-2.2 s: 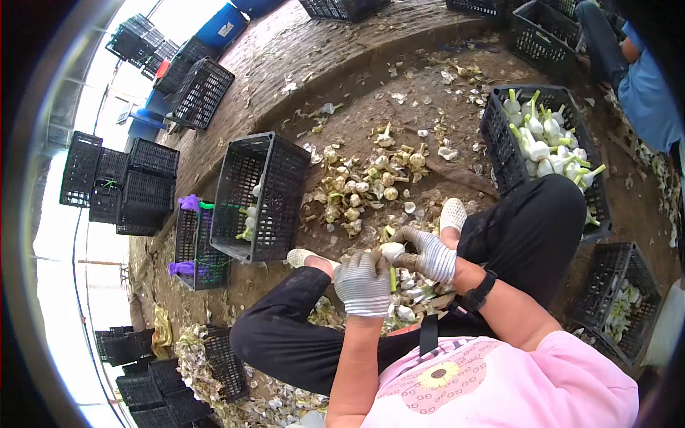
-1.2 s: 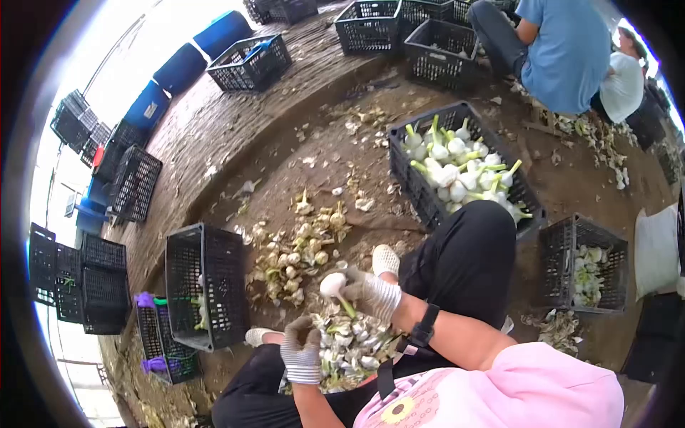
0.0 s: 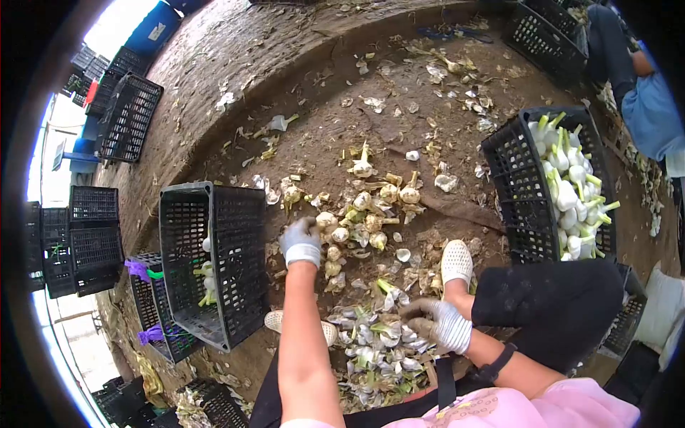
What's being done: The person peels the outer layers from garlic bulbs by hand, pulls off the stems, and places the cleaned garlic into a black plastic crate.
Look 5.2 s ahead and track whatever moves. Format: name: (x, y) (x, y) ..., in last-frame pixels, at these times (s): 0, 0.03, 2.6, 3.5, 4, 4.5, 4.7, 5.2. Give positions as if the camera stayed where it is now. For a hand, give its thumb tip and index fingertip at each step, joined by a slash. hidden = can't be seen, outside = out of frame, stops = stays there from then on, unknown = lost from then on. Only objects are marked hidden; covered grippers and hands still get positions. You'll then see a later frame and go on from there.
garlic bulb with stem: (314, 236) (314, 236) (465, 324) (431, 380) (457, 396) (629, 299) hidden hidden
left hand: (317, 230)/(314, 225) (321, 235)/(318, 231) (373, 378)/(384, 346) (400, 379)/(401, 376) (370, 420)/(365, 416) (444, 374)/(439, 361) (410, 332)/(400, 319) (373, 200)/(357, 189)
right hand: (410, 325)/(404, 314) (410, 325)/(405, 312) (430, 390)/(424, 360) (444, 402)/(425, 370) (477, 403)/(442, 388) (569, 363)/(543, 337) (480, 357)/(451, 341) (436, 315)/(426, 306)

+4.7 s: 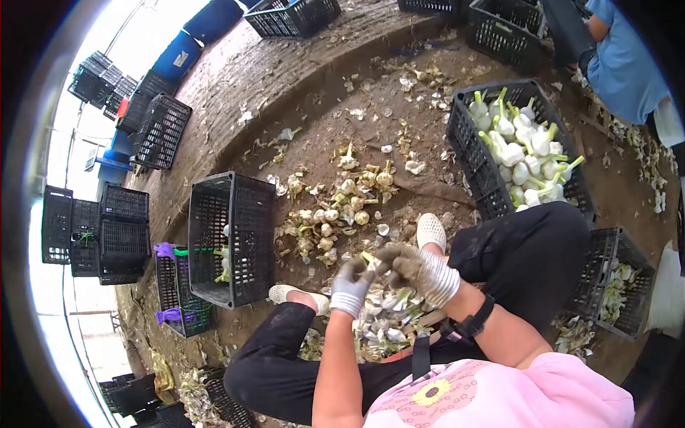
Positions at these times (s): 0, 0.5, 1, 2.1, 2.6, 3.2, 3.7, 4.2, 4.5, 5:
garlic bulb with stem: hidden (350, 190) (377, 253) (379, 266) (382, 264) (386, 262) (387, 281) (387, 267) (380, 281) (457, 232)
left hand: (371, 272)/(364, 263) (354, 183)/(342, 176) (381, 241)/(365, 224) (376, 283)/(362, 263) unknown
right hand: (401, 257)/(382, 251) (383, 246)/(379, 244) (402, 237)/(391, 235) (408, 266)/(391, 256) unknown

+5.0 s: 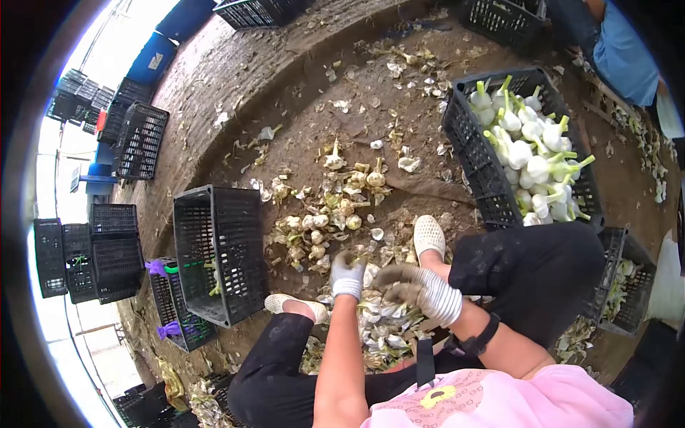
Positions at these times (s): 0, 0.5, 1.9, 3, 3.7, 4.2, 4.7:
garlic bulb with stem: (459, 249) (527, 192) stops
garlic bulb with stem: (353, 221) (348, 204) (364, 321) (356, 331) (377, 309) (375, 315) (381, 317)
left hand: (363, 258)/(349, 253) (352, 205)/(341, 196) (364, 334)/(361, 312) (379, 356)/(358, 327) (369, 338)/(366, 334) (330, 328)/(328, 323) (344, 326)/(345, 324)
right hand: (395, 290)/(381, 272) (379, 275)/(372, 266) (381, 323)/(376, 311) (386, 303)/(388, 280) (377, 339)/(376, 315) (397, 355)/(372, 326) (404, 357)/(374, 328)

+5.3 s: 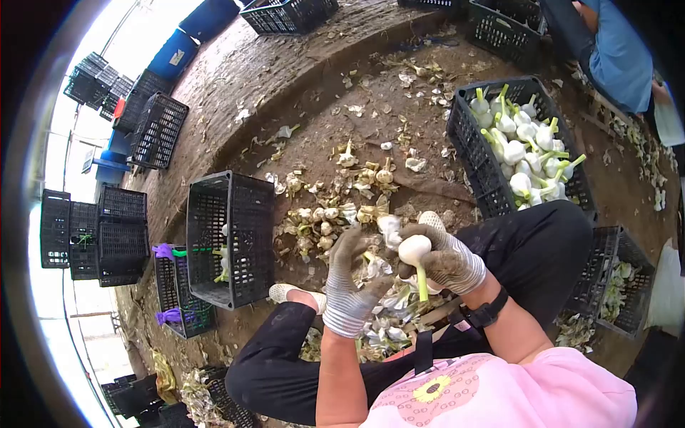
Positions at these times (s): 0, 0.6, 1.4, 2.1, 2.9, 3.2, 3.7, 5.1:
garlic bulb with stem: (414, 250) (483, 213) (515, 182) stops
garlic bulb with stem: (347, 158) (347, 158) (341, 164) (369, 216) (375, 288) (366, 298) (372, 290) (365, 300)
left hand: (396, 280)/(359, 234) (374, 272)/(365, 260) (344, 166)/(335, 164) (374, 220)/(365, 206) (380, 296)/(372, 279) (363, 294)/(355, 280) (350, 283)/(354, 273) (305, 295)/(307, 292)
right hand: (429, 257)/(401, 232) (480, 205)/(441, 188) (391, 239)/(384, 241) (389, 236)/(394, 218) (383, 273)/(375, 268) (381, 294)/(376, 282) (383, 279)/(377, 274) (393, 306)/(370, 284)

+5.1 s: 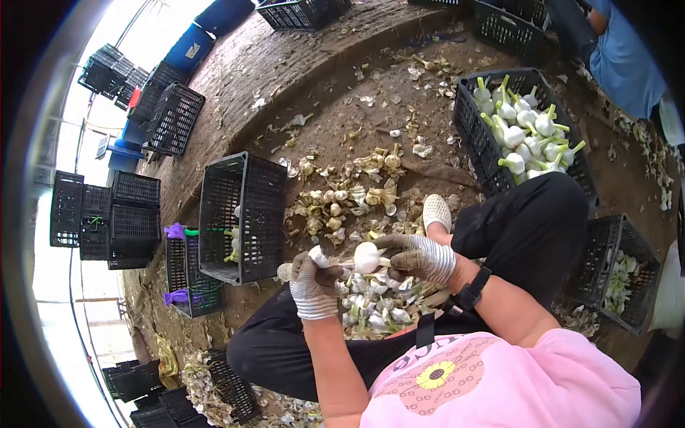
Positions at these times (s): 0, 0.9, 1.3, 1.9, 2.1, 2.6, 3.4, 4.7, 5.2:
garlic bulb with stem: (367, 257) (528, 147) hidden hidden hidden hidden hidden hidden hidden
garlic bulb with stem: hidden hidden (313, 206) (320, 188) (362, 211) (381, 243) (373, 264) (386, 266) (396, 254)
left hand: (311, 255)/(313, 252) (366, 248)/(365, 242) (327, 228)/(322, 230) (331, 195)/(317, 195) (365, 222)/(353, 206) (393, 255)/(375, 235) (354, 251)/(367, 252) (370, 273)/(368, 269) (352, 268)/(353, 264)
right hand: (393, 263)/(373, 246) (494, 180)/(473, 163) (383, 228)/(375, 234) (383, 224)/(381, 223) (379, 225)/(381, 214) (387, 230)/(383, 232) (383, 268)/(376, 259) (382, 280)/(381, 259) (402, 268)/(379, 243)

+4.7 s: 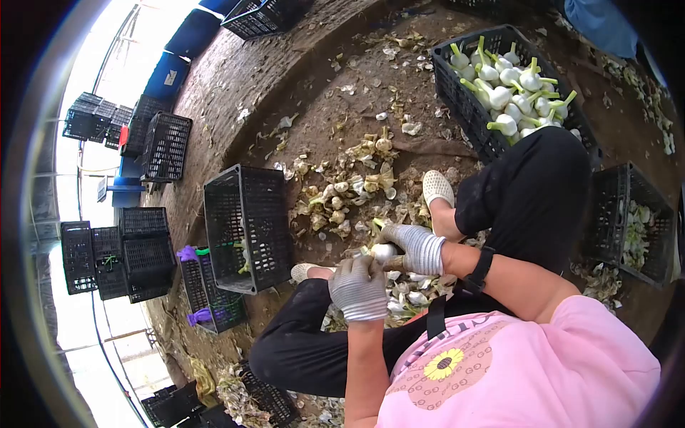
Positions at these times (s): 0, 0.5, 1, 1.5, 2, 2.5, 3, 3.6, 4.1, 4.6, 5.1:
garlic bulb with stem: (383, 254) (389, 240) (386, 237) (414, 181) hidden hidden hidden hidden hidden hidden hidden
garlic bulb with stem: (311, 193) (311, 193) (311, 193) (311, 193) (311, 193) (311, 187) (373, 219) (378, 241) (369, 250) (373, 251) (376, 244)
left hand: (371, 262)/(367, 259) (349, 261)/(349, 256) (338, 267)/(340, 267) (401, 286)/(387, 272) (337, 241)/(332, 239) (318, 189)/(312, 180) (381, 226)/(362, 202) (389, 250)/(365, 225) (349, 242)/(357, 236) (352, 239)/(364, 232) (352, 272)/(352, 229)
right hand: (384, 268)/(380, 246) (398, 253)/(374, 231) (394, 212)/(371, 229) (442, 165)/(415, 166) (373, 245)/(366, 239) (378, 217)/(377, 216) (381, 206)/(380, 204) (381, 228)/(379, 225) (386, 248)/(377, 240) (388, 236)/(379, 233) (379, 259)/(368, 240)

